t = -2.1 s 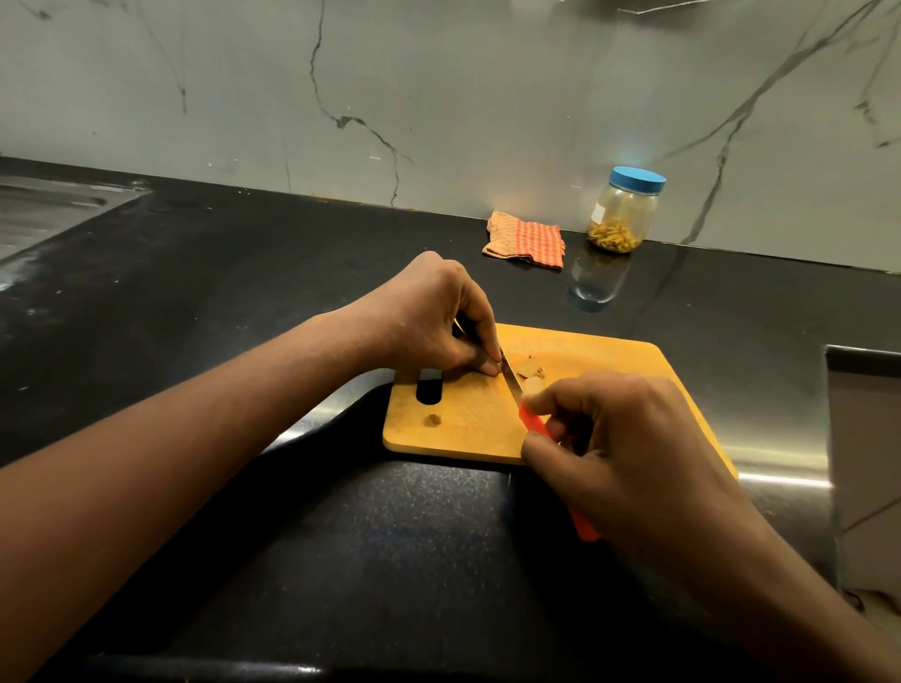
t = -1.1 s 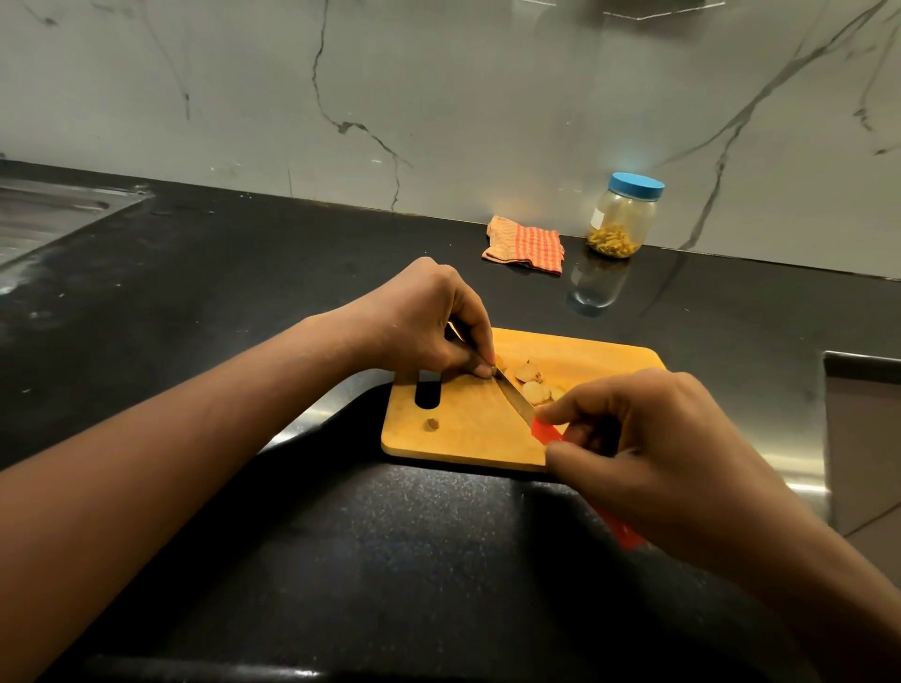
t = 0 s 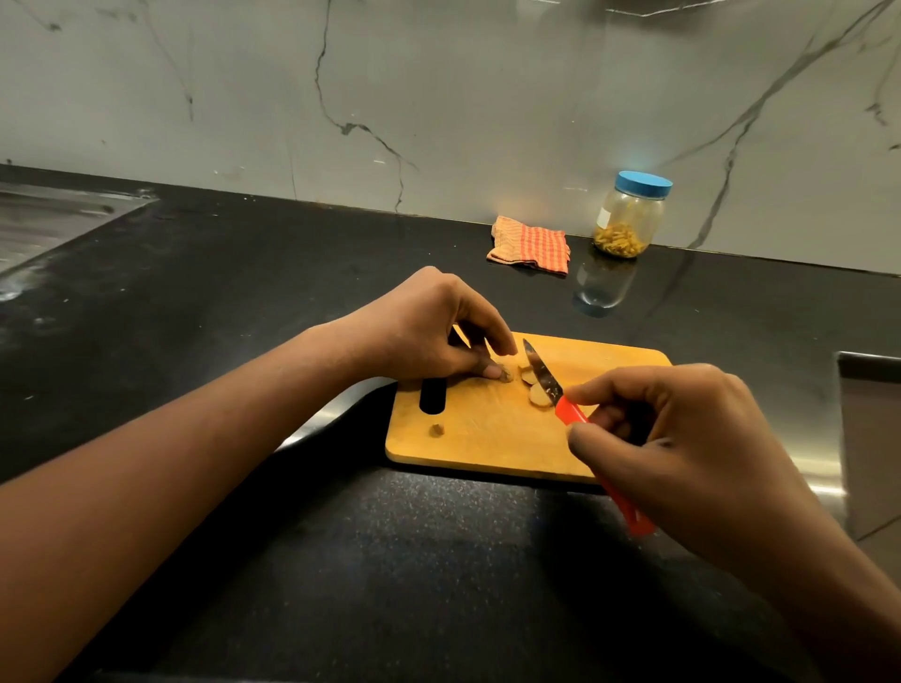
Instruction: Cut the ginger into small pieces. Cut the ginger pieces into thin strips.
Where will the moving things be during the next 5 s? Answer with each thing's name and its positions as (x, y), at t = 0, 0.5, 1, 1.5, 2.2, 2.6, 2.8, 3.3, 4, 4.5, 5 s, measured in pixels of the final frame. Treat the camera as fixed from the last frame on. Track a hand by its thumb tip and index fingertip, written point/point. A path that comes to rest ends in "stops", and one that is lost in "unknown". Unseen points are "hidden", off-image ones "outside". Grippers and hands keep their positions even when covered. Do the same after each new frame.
red-handled knife: (570, 414) (565, 424) (653, 425) (661, 461) (615, 456) (563, 428) (558, 423) (594, 397) (622, 393) (604, 418) (600, 418)
ginger knob: (504, 376) (499, 390) (466, 425) stops
bunch of round ginger slices: (536, 389) (536, 389) (536, 389) (536, 389) (558, 395) (519, 384) (517, 383) (499, 386) (492, 385) stops
left hand: (497, 364)/(517, 347) (494, 385)/(512, 376) (474, 393)/(491, 390) (485, 398)/(497, 398) (564, 404)/(571, 385) (528, 386)/(532, 374) (524, 382)/(527, 371) (523, 365)/(528, 356) (548, 352)/(558, 350) (553, 364)/(560, 360) (554, 362)/(556, 357)
right hand: (568, 431)/(554, 408) (561, 443)/(549, 415) (656, 467)/(642, 426) (663, 497)/(649, 461) (610, 481)/(595, 447) (556, 444)/(546, 415) (551, 439)/(542, 410) (592, 414)/(587, 386) (614, 406)/(614, 383) (598, 434)/(592, 410) (596, 435)/(581, 407)

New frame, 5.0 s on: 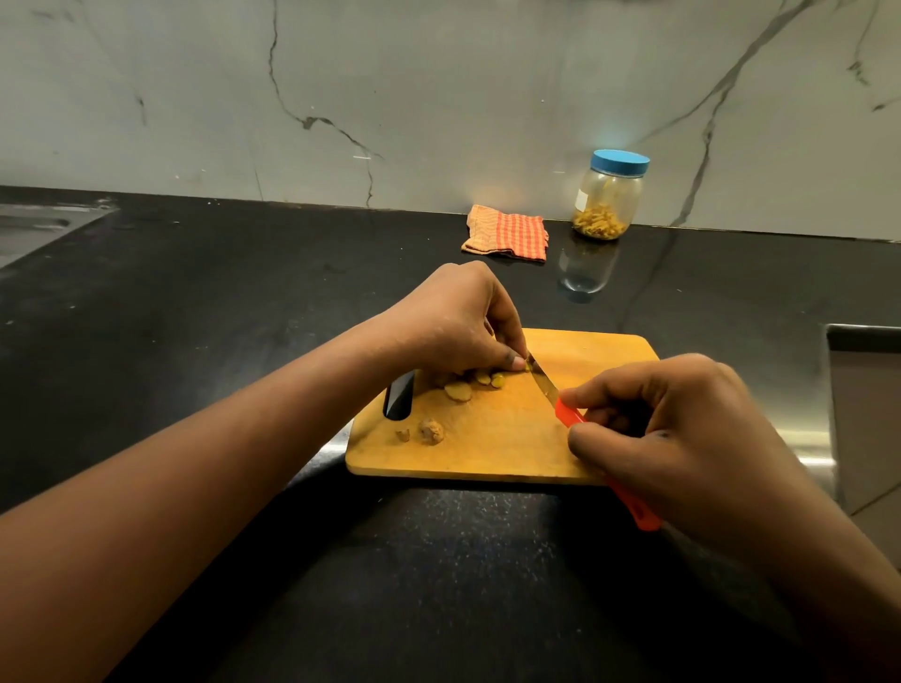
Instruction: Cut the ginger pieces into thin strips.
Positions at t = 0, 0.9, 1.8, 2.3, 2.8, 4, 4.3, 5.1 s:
red-handled knife: (569, 415) (575, 419) (588, 410) (568, 428) (598, 426) (607, 427) (602, 427) (599, 425)
bunch of thin ginger strips: hidden hidden (537, 373) (537, 375) hidden hidden hidden (560, 367)
left hand: (527, 356)/(529, 350) (523, 357)/(511, 340) (515, 354)/(514, 342) (498, 380)/(506, 366) (505, 380)/(518, 368) (519, 344)/(533, 334) (524, 349)/(534, 346) (528, 355)/(530, 349)
right hand: (565, 434)/(550, 404) (572, 444)/(553, 405) (586, 435)/(569, 400) (561, 454)/(545, 421) (588, 453)/(576, 420) stops

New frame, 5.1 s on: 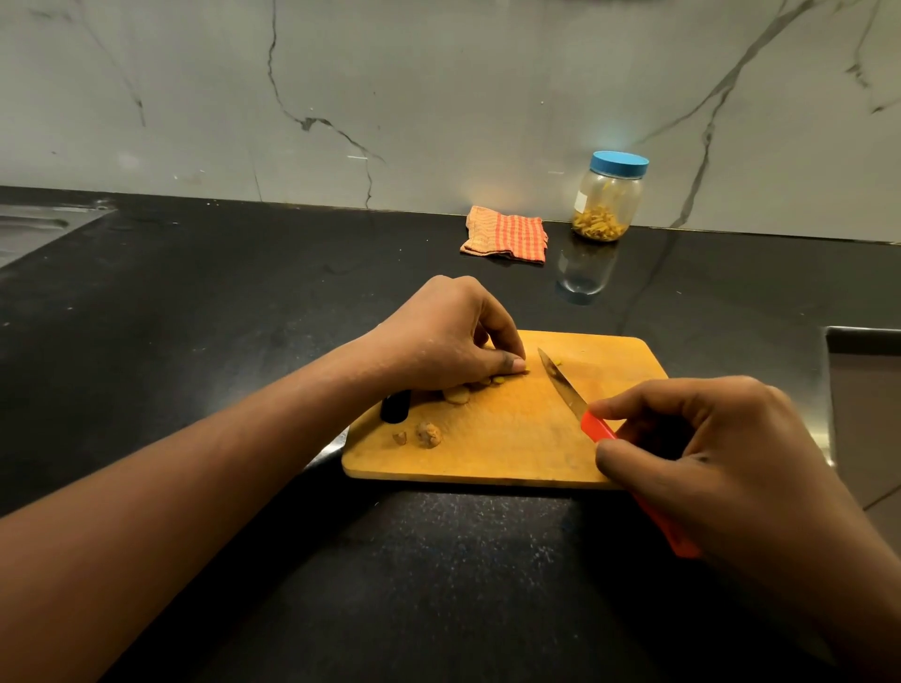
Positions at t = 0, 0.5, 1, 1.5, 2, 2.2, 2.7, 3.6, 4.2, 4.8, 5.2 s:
red-handled knife: (597, 428) (586, 429) (583, 432) (572, 426) (583, 431) (589, 421) (574, 424) (607, 431) (599, 431) (612, 425) (581, 433)
left hand: (526, 357)/(528, 352) (527, 358)/(530, 354) (527, 358)/(530, 354) (528, 358)/(531, 354) (529, 360)/(527, 355) (527, 361)/(525, 356) (527, 362)/(529, 358) (519, 355)/(516, 351) (501, 380)/(504, 371) (518, 366)/(514, 364) (518, 361)/(523, 357)
right hand: (590, 455)/(578, 423) (575, 456)/(564, 425) (572, 462)/(562, 427) (574, 449)/(552, 421) (583, 457)/(566, 429) (592, 447)/(572, 417) (570, 449)/(552, 414) (607, 456)/(584, 431) (597, 453)/(582, 425) (608, 442)/(597, 416) (578, 458)/(565, 428)

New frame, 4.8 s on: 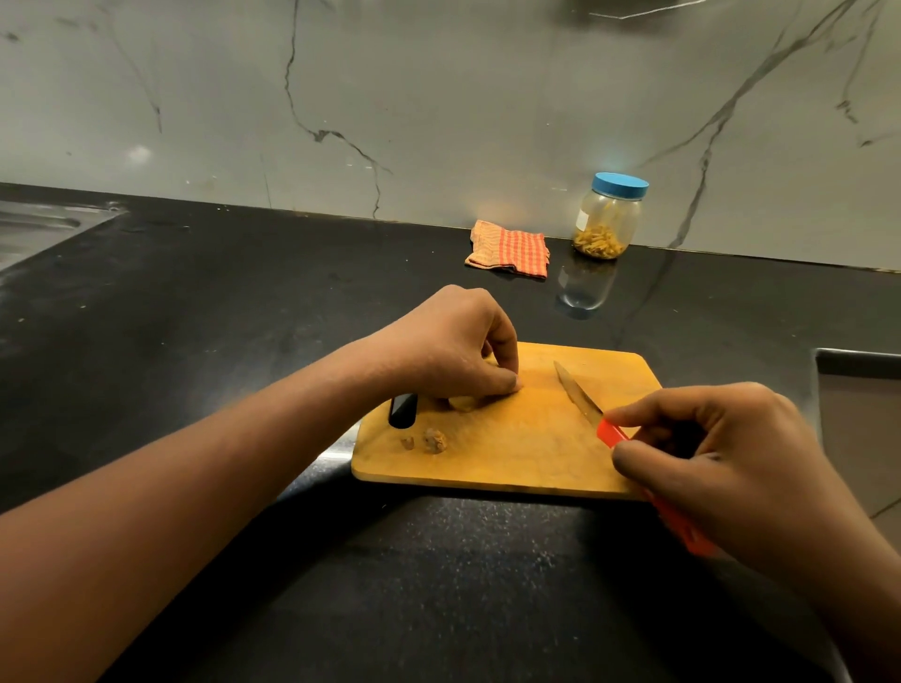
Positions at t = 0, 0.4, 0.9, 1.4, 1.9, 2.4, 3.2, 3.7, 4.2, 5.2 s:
red-handled knife: (612, 435) (583, 442) (577, 448) (562, 433) (586, 437) (574, 446) (566, 444) (574, 445) (604, 446) (623, 419)
left hand: (521, 376)/(518, 375) (522, 372)/(527, 368) (523, 374)/(525, 370) (523, 373)/(524, 371) (520, 372)/(522, 372) (522, 376)/(522, 374) (521, 376)/(521, 376) (508, 349)/(508, 353) (489, 380)/(497, 377) (519, 346)/(530, 331)
right hand: (608, 452)/(598, 427) (581, 466)/(568, 437) (573, 473)/(559, 439) (557, 451)/(541, 425) (587, 460)/(568, 439) (570, 464)/(552, 443) (547, 448)/(537, 422) (571, 470)/(551, 441) (600, 467)/(583, 445) (620, 438)/(614, 410)

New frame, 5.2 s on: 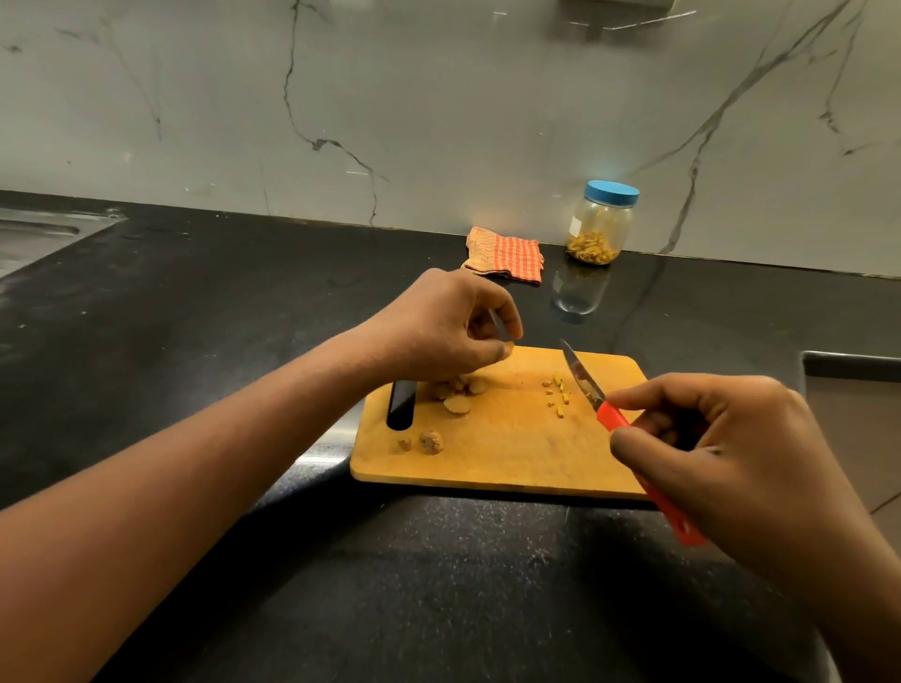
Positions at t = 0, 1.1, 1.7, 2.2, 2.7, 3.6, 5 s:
red-handled knife: (612, 418) (626, 492) (647, 460) (641, 465) (640, 461) (591, 440) (562, 426)
left hand: (513, 349)/(524, 335) (529, 361)/(556, 360) (535, 377)/(566, 384) (559, 419)/(568, 410) (499, 444)/(506, 442) (515, 358)/(520, 353) (513, 365)/(509, 334)
right hand: (610, 437)/(604, 410) (624, 526)/(608, 495) (647, 487)/(631, 451) (646, 487)/(629, 454) (647, 489)/(625, 454) (589, 464)/(576, 439) (555, 445)/(541, 412)

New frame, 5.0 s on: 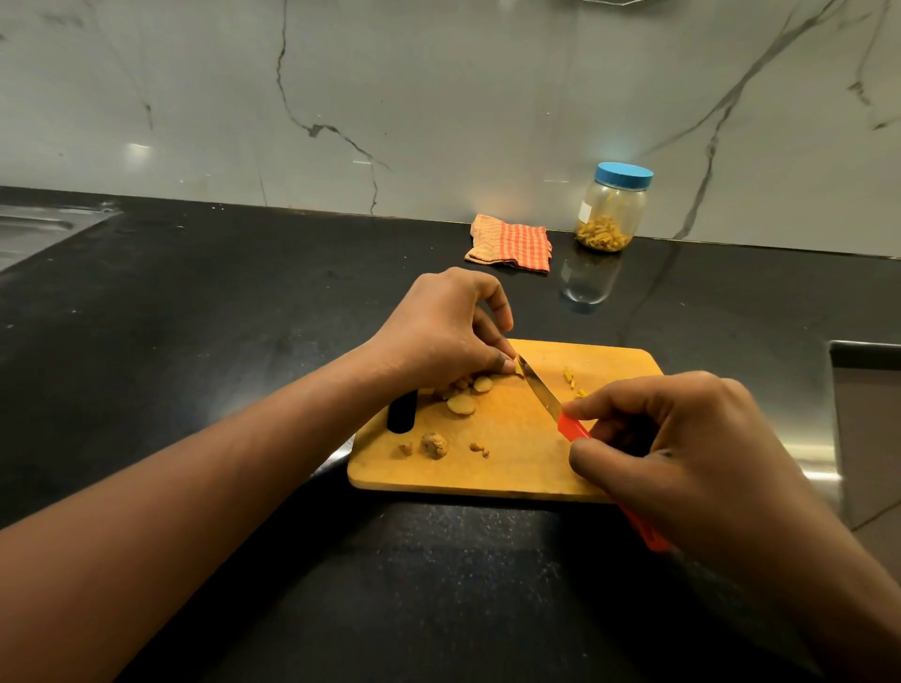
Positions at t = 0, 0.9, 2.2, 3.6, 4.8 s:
red-handled knife: (574, 430) (586, 437) (587, 443) (614, 438) (590, 447)
left hand: (520, 361)/(516, 328) (485, 353)/(521, 360) (484, 355)/(523, 367) (529, 392)/(524, 381) (532, 381)/(537, 376)
right hand: (567, 451)/(551, 414) (580, 464)/(556, 434) (581, 461)/(560, 441) (609, 464)/(594, 432) (583, 479)/(564, 444)

